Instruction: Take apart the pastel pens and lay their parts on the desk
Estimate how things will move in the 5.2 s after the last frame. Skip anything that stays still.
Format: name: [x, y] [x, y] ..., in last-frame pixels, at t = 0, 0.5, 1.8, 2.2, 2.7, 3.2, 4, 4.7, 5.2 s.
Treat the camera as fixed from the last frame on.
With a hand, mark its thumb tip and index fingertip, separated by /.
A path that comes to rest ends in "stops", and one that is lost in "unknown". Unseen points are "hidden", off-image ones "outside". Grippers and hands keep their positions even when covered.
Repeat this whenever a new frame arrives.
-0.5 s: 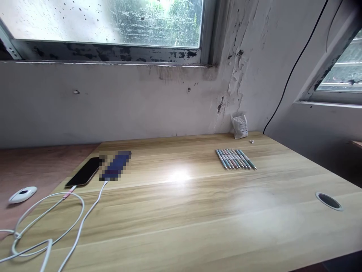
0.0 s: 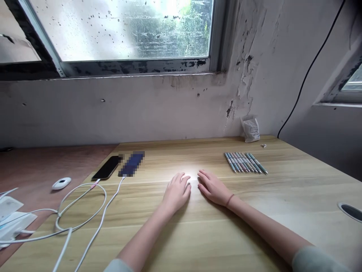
left hand: [190, 185]/[191, 178] [192, 173]/[192, 165] [192, 175]/[192, 167] unknown
right hand: [198, 184]/[196, 176] [192, 175]/[192, 165] [194, 175]/[192, 168] [194, 175]/[192, 168] unknown

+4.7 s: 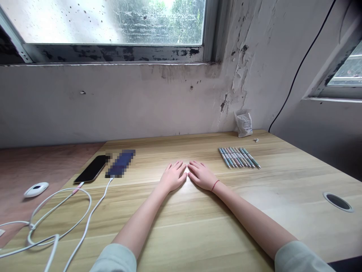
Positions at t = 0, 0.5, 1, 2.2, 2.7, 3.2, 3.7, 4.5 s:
blue and white pastel pen barrel: [224, 158] [224, 158] [224, 158] [224, 158] [224, 158] [222, 157] [205, 159] [186, 174]
right hand: [189, 174]/[186, 167] [189, 174]/[186, 167] [189, 173]/[187, 167] [189, 174]/[186, 167] [216, 159]/[216, 158] [224, 161]/[225, 161] [212, 163]/[210, 163] [196, 181]/[200, 188]

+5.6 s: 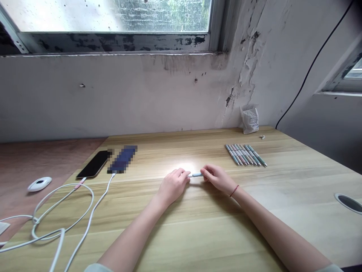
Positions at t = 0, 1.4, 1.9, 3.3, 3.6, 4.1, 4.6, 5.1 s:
blue and white pastel pen barrel: [188, 176] [186, 175] [181, 172] [184, 179] [177, 174] [182, 176] [181, 176] [184, 179]
light blue pen grip section: [196, 175] [201, 168] [203, 163] [194, 175] [188, 167] [193, 170] [192, 170] [194, 175]
thin dark ink refill: hidden [191, 171] [187, 164] [191, 174] [182, 166] [186, 166] [186, 167] [190, 170]
left hand: [188, 178]/[191, 175] [187, 176]/[188, 177] [185, 172]/[185, 171] [191, 177]/[190, 183] [186, 170]/[186, 175] [193, 174]/[192, 173] [190, 173]/[189, 173] [192, 177]/[191, 178]
right hand: [201, 171]/[203, 176] [204, 170]/[203, 167] [207, 165]/[207, 163] [197, 175]/[197, 181] [199, 174]/[198, 171] [193, 179]/[193, 178] [201, 172]/[197, 170] [199, 173]/[200, 180]

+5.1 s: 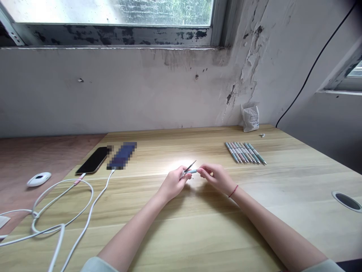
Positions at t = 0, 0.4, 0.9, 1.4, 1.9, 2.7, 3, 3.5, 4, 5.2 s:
blue and white pastel pen barrel: [183, 175] [183, 175] [183, 176] [185, 176] [184, 172] [179, 162] [181, 159] [180, 161] [180, 156] [182, 158]
thin dark ink refill: [189, 167] [190, 168] [191, 169] [193, 170] [188, 165] [186, 164] [185, 161] [184, 159] [183, 158] [189, 161]
left hand: [191, 174]/[191, 174] [191, 174]/[190, 175] [191, 175]/[191, 176] [193, 176]/[192, 177] [192, 171]/[190, 174] [185, 168]/[183, 167] [184, 165]/[184, 160] [184, 165]/[184, 156] [182, 162]/[184, 159] [183, 165]/[185, 161]
right hand: [199, 170]/[199, 176] [199, 172]/[199, 174] [199, 175]/[198, 175] [198, 173]/[203, 180] [193, 175]/[194, 177] [200, 169]/[196, 171] [198, 167]/[193, 168] [196, 158]/[191, 157] [195, 158]/[191, 157] [199, 155]/[196, 154]

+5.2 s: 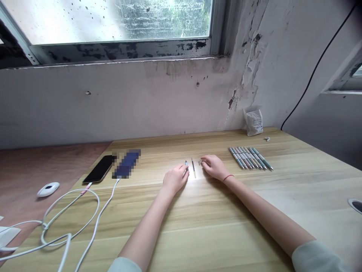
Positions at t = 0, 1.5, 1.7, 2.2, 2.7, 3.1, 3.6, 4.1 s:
left hand: [188, 172]/[189, 168] [192, 168]/[193, 166] [192, 168]/[193, 166] [192, 168]/[194, 166] [191, 168]/[193, 165] [191, 168]/[193, 165] [184, 160]/[188, 158] [176, 166]/[176, 166]
right hand: [203, 162]/[200, 161] [197, 167]/[193, 166] [198, 167]/[194, 165] [198, 167]/[194, 165] [196, 167]/[193, 164] [199, 166]/[197, 165] [200, 165]/[198, 163] [191, 167]/[187, 164]

